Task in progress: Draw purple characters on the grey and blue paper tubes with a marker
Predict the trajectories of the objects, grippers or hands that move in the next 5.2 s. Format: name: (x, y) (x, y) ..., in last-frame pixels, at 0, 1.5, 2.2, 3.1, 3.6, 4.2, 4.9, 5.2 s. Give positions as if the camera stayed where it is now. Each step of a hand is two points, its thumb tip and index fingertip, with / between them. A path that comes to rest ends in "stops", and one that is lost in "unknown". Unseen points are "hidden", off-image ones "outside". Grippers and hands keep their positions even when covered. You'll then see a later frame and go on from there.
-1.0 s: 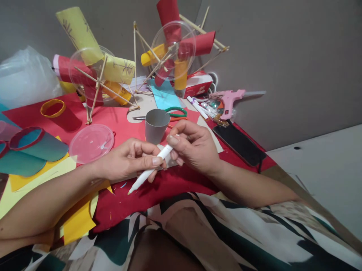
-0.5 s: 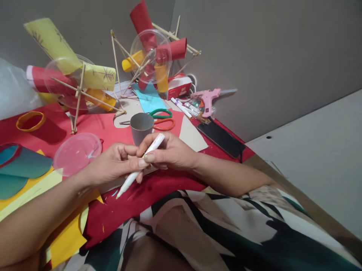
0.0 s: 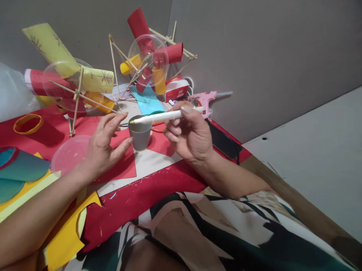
grey paper tube: (140, 134) (133, 147) (142, 153) (134, 145) (139, 148) (127, 137) (128, 141) (130, 143)
white marker with yellow tip: (164, 117) (162, 151) (172, 124) (162, 137) (168, 127) (173, 121) (178, 129) (184, 137)
white cap of yellow marker: (198, 110) (185, 167) (198, 132) (183, 151) (187, 133) (201, 130) (211, 126) (218, 135)
left hand: (132, 140)/(129, 116) (145, 164)/(137, 173) unknown
right hand: (181, 103)/(175, 109) (142, 148)/(135, 139) (151, 119)/(149, 117) (144, 133)/(140, 128) (145, 123)/(143, 121) (162, 116)/(153, 111) (153, 129)/(157, 130) (154, 136)/(157, 138)

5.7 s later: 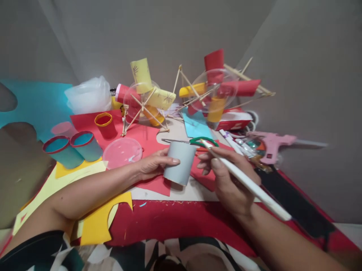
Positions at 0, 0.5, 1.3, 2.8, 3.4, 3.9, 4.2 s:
grey paper tube: (179, 163) (182, 165) (183, 167) (184, 167) (183, 170) (180, 163) (181, 160)
white marker with yellow tip: (240, 175) (231, 166) (220, 162) (220, 165) (221, 170) (227, 164) (257, 160)
white cap of yellow marker: (281, 212) (264, 197) (247, 184) (245, 185) (245, 193) (245, 193) (314, 186)
left hand: (183, 162)/(187, 154) (184, 166)/(190, 153) (188, 169)/(190, 153) (188, 178)/(188, 152) (193, 183)/(188, 151) (188, 172)/(188, 152) (187, 168)/(186, 150)
right hand: (208, 159)/(208, 149) (207, 152)/(203, 142) (198, 150)/(192, 144) (199, 151)/(192, 145) (196, 155)/(192, 148) (205, 152)/(207, 140) (221, 146)/(216, 140)

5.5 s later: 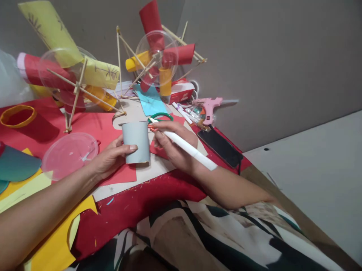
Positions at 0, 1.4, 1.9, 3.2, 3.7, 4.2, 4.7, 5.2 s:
grey paper tube: (136, 142) (145, 131) stops
white marker with yellow tip: (182, 144) (172, 176) (162, 178) (171, 184) (165, 182) (180, 172) (177, 176) (187, 140)
white cap of yellow marker: (210, 164) (188, 209) hidden (128, 156) (135, 163) (145, 165) (145, 168) (157, 130)
left hand: (141, 146)/(141, 136) (212, 261)/(208, 237) (193, 244)/(175, 245) (130, 130)/(144, 140) (131, 139)/(148, 143) (147, 142)/(156, 159) (154, 148)/(141, 175) (141, 142)/(136, 159)
right hand: (154, 134)/(149, 128) (155, 159)/(144, 159) (139, 184)/(153, 177) (145, 175)/(146, 182) (135, 173)/(141, 174) (145, 167)/(152, 164) (140, 171)/(146, 166) (199, 146)/(193, 139)

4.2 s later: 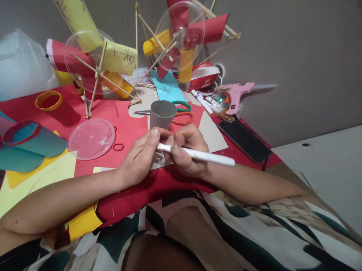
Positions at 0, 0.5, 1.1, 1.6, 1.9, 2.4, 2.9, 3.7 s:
white marker with yellow tip: (199, 156) (198, 160) hidden (210, 102) (200, 111) stops
white cap of yellow marker: (163, 148) (163, 150) (178, 113) (196, 93) (194, 99) (194, 99) (194, 99) hidden
white marker with purple tip: (203, 102) (203, 102) (203, 102) (203, 102) (203, 102) (203, 102) (195, 93) (178, 135)
white cap of purple marker: (194, 93) (194, 93) (194, 93) (194, 93) (194, 93) (194, 93) (191, 90) (192, 113)
left hand: (167, 124)/(173, 144) (174, 130)/(157, 158) (159, 126)/(152, 143) (163, 152)/(161, 159) (164, 153)/(161, 159) (163, 153)/(161, 160) (164, 154)/(161, 161) (179, 146)/(177, 154)
right hand: (163, 149)/(168, 149) (157, 153)/(162, 151) (222, 132)/(216, 125) (212, 109)/(208, 104) (241, 100)/(235, 95) (237, 89)/(231, 91) (196, 99)/(194, 98) (207, 119)/(197, 121)

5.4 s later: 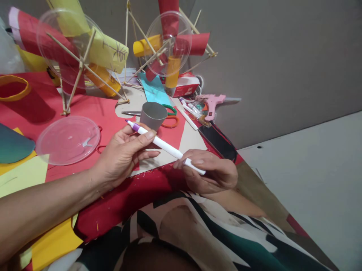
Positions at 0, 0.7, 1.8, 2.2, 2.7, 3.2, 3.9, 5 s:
grey paper tube: (152, 117) (152, 117) (152, 117) (152, 117) (135, 139) (126, 144) (129, 145) (136, 134)
white marker with purple tip: (161, 143) (160, 142) hidden hidden hidden (194, 143) hidden (128, 110)
white cap of purple marker: (196, 167) (195, 158) hidden (263, 103) hidden (234, 149) hidden (172, 112)
left hand: (165, 133)/(149, 135) (167, 132)/(150, 137) (165, 142)/(160, 122) (147, 132)/(155, 114) (141, 128)/(131, 131) (129, 142)/(132, 137) (131, 144)/(138, 140) (141, 148)/(144, 119)
right hand: (174, 167)/(181, 163) (183, 157)/(189, 155) (255, 139)/(271, 130) (234, 87)/(219, 79) (216, 112)/(216, 109) (155, 143)/(158, 138) unknown

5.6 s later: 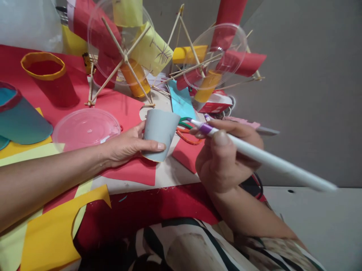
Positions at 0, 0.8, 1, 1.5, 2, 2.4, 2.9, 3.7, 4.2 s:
white marker with purple tip: (255, 153) (234, 163) (235, 164) (231, 163) (229, 162) (227, 161) (229, 162) (215, 164) (211, 164)
white cap of purple marker: (320, 184) (298, 197) (299, 200) (291, 198) (284, 194) (283, 193) (286, 194) (265, 197) (258, 199)
left hand: (171, 148)/(167, 129) (176, 150)/(169, 131) (175, 151)/(169, 131) (176, 151)/(170, 131) (176, 153)/(171, 131) stops
right hand: (211, 131)/(209, 122) (188, 138)/(185, 139) (188, 137)/(184, 138) (184, 135)/(181, 138) (182, 135)/(179, 137) (183, 135)/(179, 137) (184, 136)/(178, 138) (175, 142)/(177, 143) (172, 141)/(176, 143)

